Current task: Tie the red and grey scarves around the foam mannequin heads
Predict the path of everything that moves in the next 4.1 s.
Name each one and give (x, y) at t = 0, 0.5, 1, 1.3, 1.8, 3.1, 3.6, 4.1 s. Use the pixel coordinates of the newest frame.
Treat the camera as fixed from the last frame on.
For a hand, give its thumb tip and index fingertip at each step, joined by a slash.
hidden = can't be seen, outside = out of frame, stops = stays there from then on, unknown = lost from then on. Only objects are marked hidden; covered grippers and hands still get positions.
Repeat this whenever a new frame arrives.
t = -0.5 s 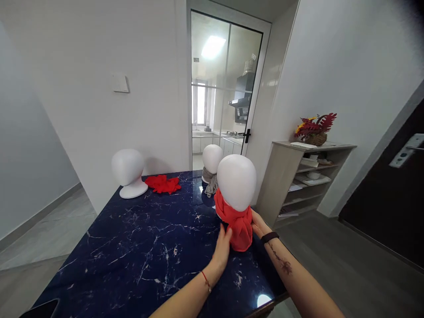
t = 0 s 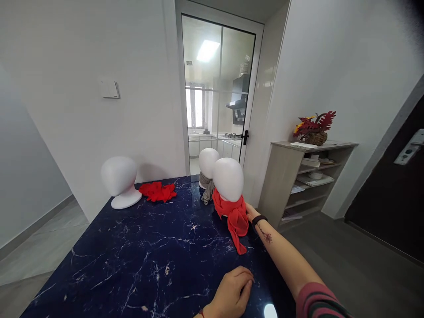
coral red scarf: (233, 216) (235, 216) (229, 208) (231, 215) stops
white foam mannequin head: (121, 179) (121, 179) (121, 179) (121, 179) (121, 179) (110, 180) (179, 215) (155, 235)
left hand: (251, 282)/(261, 287) (242, 270)/(250, 282) (239, 269)/(246, 282) (220, 266)/(226, 277) (140, 256)/(146, 258) (151, 251)/(151, 253) (136, 255)/(139, 248) (152, 262)/(156, 247)
right hand: (236, 196)/(234, 198) (248, 194)/(247, 195) (224, 213)/(240, 205) (223, 222)/(234, 208) (148, 264)/(145, 252) (108, 203)/(125, 189) (170, 247)/(180, 229) (159, 270)/(163, 249)

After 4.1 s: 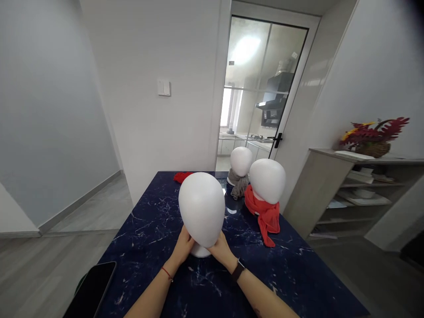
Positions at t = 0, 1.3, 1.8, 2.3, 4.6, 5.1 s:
white foam mannequin head: (202, 211) (187, 204) (191, 203) (196, 203) (199, 209) (199, 209)
bright red scarf: (181, 177) hidden (222, 209) (259, 255) (259, 261) (227, 267)
left hand: (198, 232)/(198, 222) (193, 228)/(189, 220) (200, 230)/(194, 221) (198, 231)/(192, 214) (172, 270)/(176, 265) (154, 285)/(153, 260)

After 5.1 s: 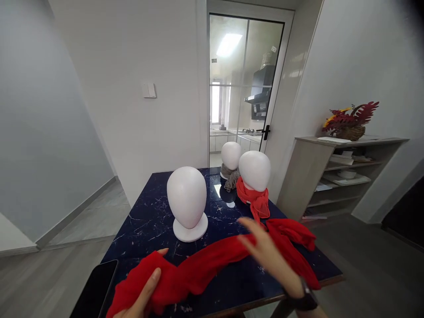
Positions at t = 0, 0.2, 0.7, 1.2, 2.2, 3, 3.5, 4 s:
bright red scarf: (222, 253) (203, 287) (205, 267) (185, 274) (215, 273) (206, 238) (150, 242) (184, 174)
left hand: (151, 270)/(150, 251) (143, 266)/(144, 247) (148, 267)/(147, 252) (119, 261)/(136, 237) (210, 313)/(219, 278) (115, 214)/(112, 208) (80, 185)/(76, 182) (106, 194)/(111, 177)
right hand: (245, 243)/(241, 225) (197, 317)/(190, 303) (219, 230)/(213, 236) outside/(165, 266) (190, 253)/(183, 255) (261, 253)/(244, 254) (194, 289)/(182, 289) (247, 151)/(241, 157)

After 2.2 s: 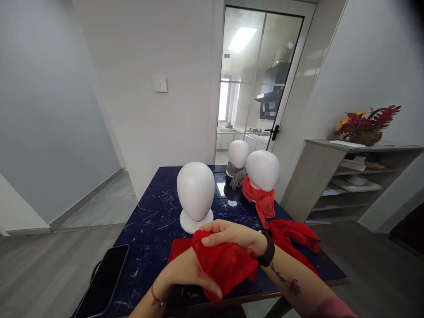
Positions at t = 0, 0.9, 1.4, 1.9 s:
bright red scarf: (227, 261) (217, 229) (168, 228) (196, 168)
left hand: (222, 296)/(229, 267) (132, 201)/(130, 196) (106, 172)/(106, 168) (123, 182)/(129, 167)
right hand: (204, 242)/(196, 243) (270, 247)/(251, 248) (207, 273)/(194, 273) (259, 149)/(253, 155)

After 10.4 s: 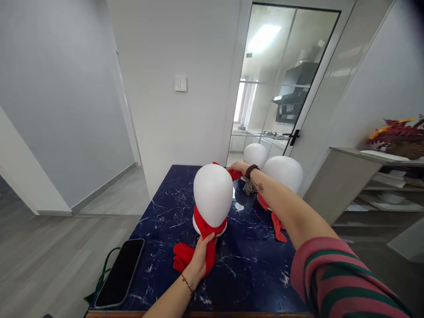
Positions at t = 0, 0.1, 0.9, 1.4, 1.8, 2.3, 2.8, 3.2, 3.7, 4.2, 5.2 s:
bright red scarf: (204, 233) (205, 232) (218, 231) (218, 244) (217, 249) (216, 249) (211, 246) (215, 247) (212, 247) (219, 243) (216, 242)
left hand: (214, 232)/(212, 224) (211, 230)/(210, 224) (214, 229)/(213, 224) (205, 241)/(208, 241) (213, 260)/(220, 257) (206, 262)/(205, 255) (188, 250)/(184, 242) (208, 253)/(203, 245) (200, 248)/(195, 240) (214, 241)/(221, 240) (207, 244)/(201, 239)

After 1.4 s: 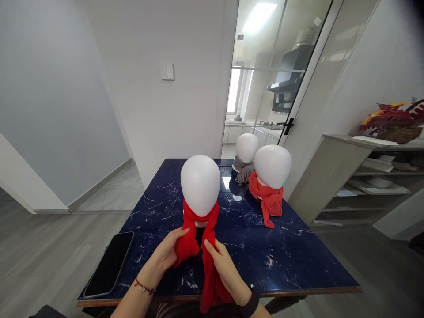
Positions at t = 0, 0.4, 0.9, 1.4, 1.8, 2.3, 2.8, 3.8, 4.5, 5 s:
bright red scarf: (204, 234) (203, 238) (202, 238) (198, 236) (200, 237) (198, 236) (205, 233) (203, 231) (201, 228) (202, 223)
left hand: (192, 232)/(194, 231) (199, 248)/(206, 245) (192, 251)/(192, 244) (174, 241)/(170, 233) (192, 242)/(188, 235) (184, 239)/(181, 231) (201, 231)/(208, 230) (194, 234)/(189, 230) (197, 233)/(196, 236) (180, 229)/(182, 231)
right hand: (206, 239)/(201, 243) (203, 239)/(199, 241) (204, 252)/(202, 239) (208, 260)/(203, 238) (211, 249)/(203, 239) (204, 234)/(205, 226) (205, 237)/(206, 226) (206, 226)/(203, 223) (203, 222)/(200, 226) (211, 219)/(214, 220)

